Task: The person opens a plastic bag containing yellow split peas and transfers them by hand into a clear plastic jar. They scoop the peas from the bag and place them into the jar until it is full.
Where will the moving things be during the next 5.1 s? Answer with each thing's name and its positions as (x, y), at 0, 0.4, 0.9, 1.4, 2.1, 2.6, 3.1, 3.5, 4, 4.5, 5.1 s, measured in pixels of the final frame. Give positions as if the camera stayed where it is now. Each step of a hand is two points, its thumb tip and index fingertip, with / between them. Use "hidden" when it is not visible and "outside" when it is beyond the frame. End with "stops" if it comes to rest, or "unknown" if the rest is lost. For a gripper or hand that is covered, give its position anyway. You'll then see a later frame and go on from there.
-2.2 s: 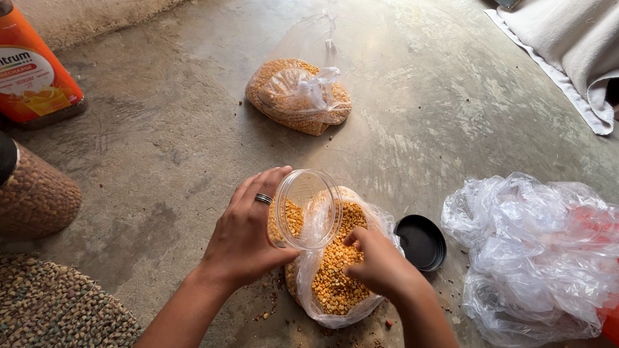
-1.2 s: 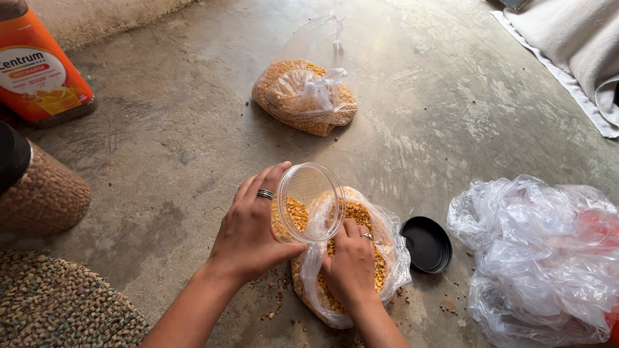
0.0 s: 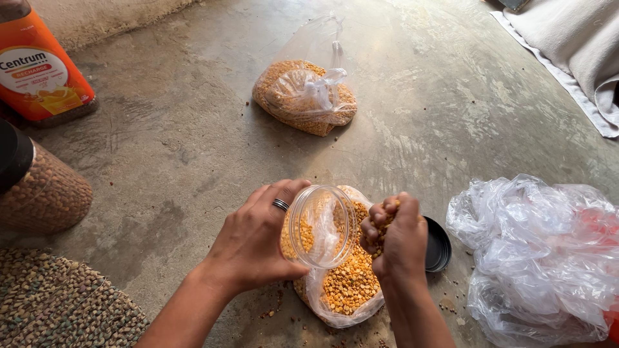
clear plastic jar: (315, 228) (315, 237) (312, 231) (285, 191) (287, 194) (291, 197) (305, 208) (316, 231) (314, 231) (286, 194) (284, 189)
left hand: (309, 272)/(308, 176) (312, 277)/(315, 188) (309, 277)/(308, 182) (300, 237)/(255, 150) (300, 238)/(257, 152) (300, 241)/(263, 154) (312, 256)/(292, 165) (307, 272)/(308, 180) (305, 272)/(310, 179) (304, 238)/(266, 156) (305, 235)/(251, 151)
right hand: (401, 193)/(391, 212) (382, 199)/(361, 218) (373, 215)/(366, 230) (341, 262)/(341, 246) (334, 224)/(335, 207) (339, 224)/(336, 248) (400, 200)/(394, 216) (397, 190)/(394, 212) (380, 198)/(369, 226) (374, 196)/(368, 214) (322, 284)/(327, 234)

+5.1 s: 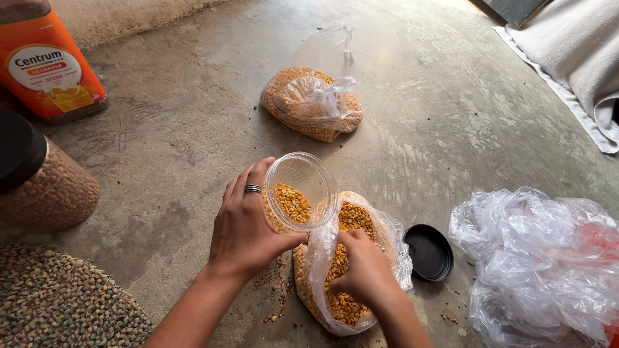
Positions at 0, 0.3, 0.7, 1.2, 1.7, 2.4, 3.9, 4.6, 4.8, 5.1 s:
clear plastic jar: (297, 194) (298, 196) (300, 197) (300, 197) (302, 201) (329, 241) (310, 207) stops
left hand: (316, 239)/(266, 156) (311, 241)/(268, 157) (309, 238)/(269, 159) (308, 239)/(271, 160) (310, 243)/(277, 162) (318, 277)/(324, 193) (316, 257)/(289, 165) stops
right hand: (329, 288)/(334, 239) (341, 272)/(334, 243) (337, 237)/(339, 225) (340, 243)/(342, 233) (343, 234)/(341, 256) (413, 196)/(408, 227) (344, 287)/(367, 245) (321, 252)/(327, 225) (334, 247)/(340, 233) (331, 245)/(336, 231)

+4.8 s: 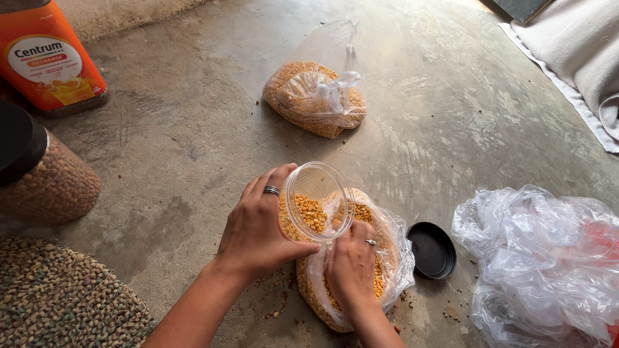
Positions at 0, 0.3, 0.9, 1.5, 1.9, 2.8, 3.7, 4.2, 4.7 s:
clear plastic jar: (314, 204) (315, 205) (324, 217) (335, 232) (332, 231) (314, 207) stops
left hand: (318, 251)/(292, 162) (317, 252)/(294, 161) (323, 262)/(313, 170) (318, 265)/(326, 183) (320, 265)/(326, 184) (315, 255)/(293, 160) stops
right hand: (337, 244)/(343, 230) (334, 242)/(338, 228) (403, 203)/(387, 227) (417, 196)/(410, 219) (402, 198)/(390, 222) (347, 277)/(365, 248) (332, 242)/(336, 218) (359, 233)/(363, 223) (401, 226)/(404, 226)

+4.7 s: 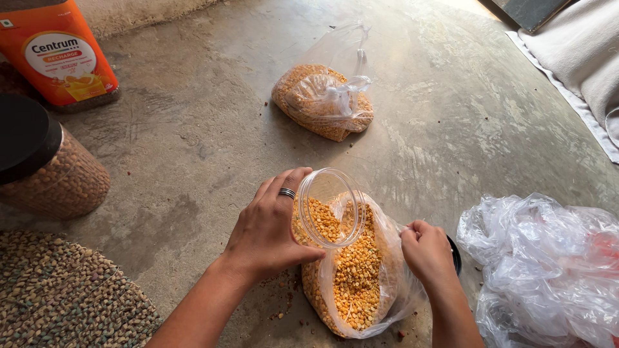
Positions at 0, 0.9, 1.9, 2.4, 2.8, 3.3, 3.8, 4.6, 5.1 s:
right hand: (408, 232)/(410, 232) (399, 224)/(395, 228) (379, 227)/(389, 214) (404, 233)/(406, 232) (360, 255)/(363, 244) (365, 249)/(365, 244) (379, 252)/(386, 248) (365, 232)/(363, 224) (340, 245)/(348, 224)

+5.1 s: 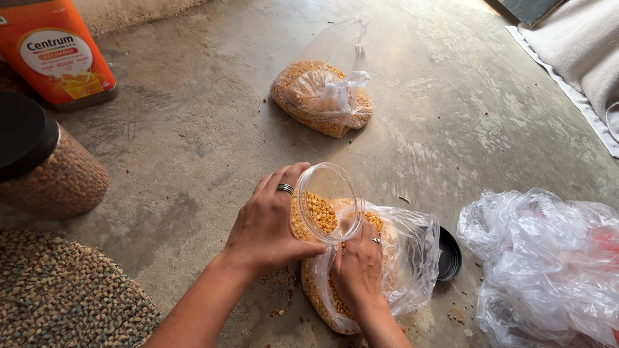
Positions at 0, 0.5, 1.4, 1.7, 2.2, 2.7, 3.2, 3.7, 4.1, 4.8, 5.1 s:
clear plastic jar: (325, 205) (327, 209) (336, 233) (334, 228) (329, 216) (331, 215) (331, 214) (333, 223) (333, 225) (298, 184) (292, 168)
left hand: (325, 253)/(303, 162) (322, 257)/(311, 164) (325, 269)/(329, 183) (322, 264)/(323, 178) (324, 261)/(314, 168) (325, 260)/(314, 169) (325, 263)/(315, 168) (323, 264)/(321, 174) (322, 263)/(323, 174) (321, 229)/(276, 158) (317, 219)/(264, 138)
right hand: (340, 242)/(347, 220) (351, 227)/(351, 249) (395, 198)/(378, 221) (382, 199)/(369, 226) (340, 244)/(345, 226) (338, 240)/(344, 243) (395, 211)/(383, 234) (424, 196)/(430, 217) (403, 198)/(388, 219) (399, 196)/(389, 186) (384, 216)/(382, 205)

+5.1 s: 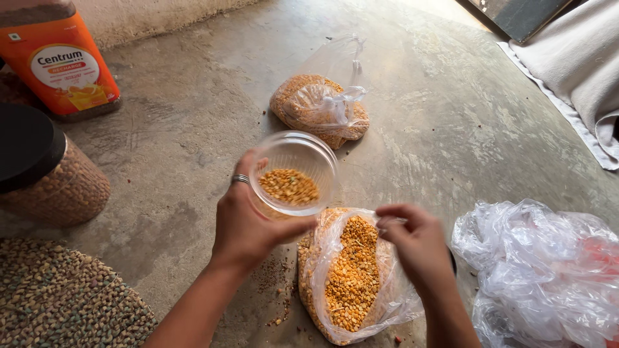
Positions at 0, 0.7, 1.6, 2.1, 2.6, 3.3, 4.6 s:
clear plastic jar: (292, 178) (309, 204) (315, 212) (317, 211) (325, 224) (328, 236) (325, 223)
left hand: (316, 227)/(265, 149) (317, 250)/(283, 163) (316, 260)/(293, 169) (317, 259)/(294, 171) (322, 270)/(312, 179) (320, 270)/(324, 190) (324, 272)/(314, 181)
right hand: (381, 224)/(378, 213) (344, 284)/(346, 257) (347, 236)/(348, 228) (355, 235)/(345, 262) (423, 205)/(423, 224) (405, 201)/(388, 225) (353, 297)/(364, 243)

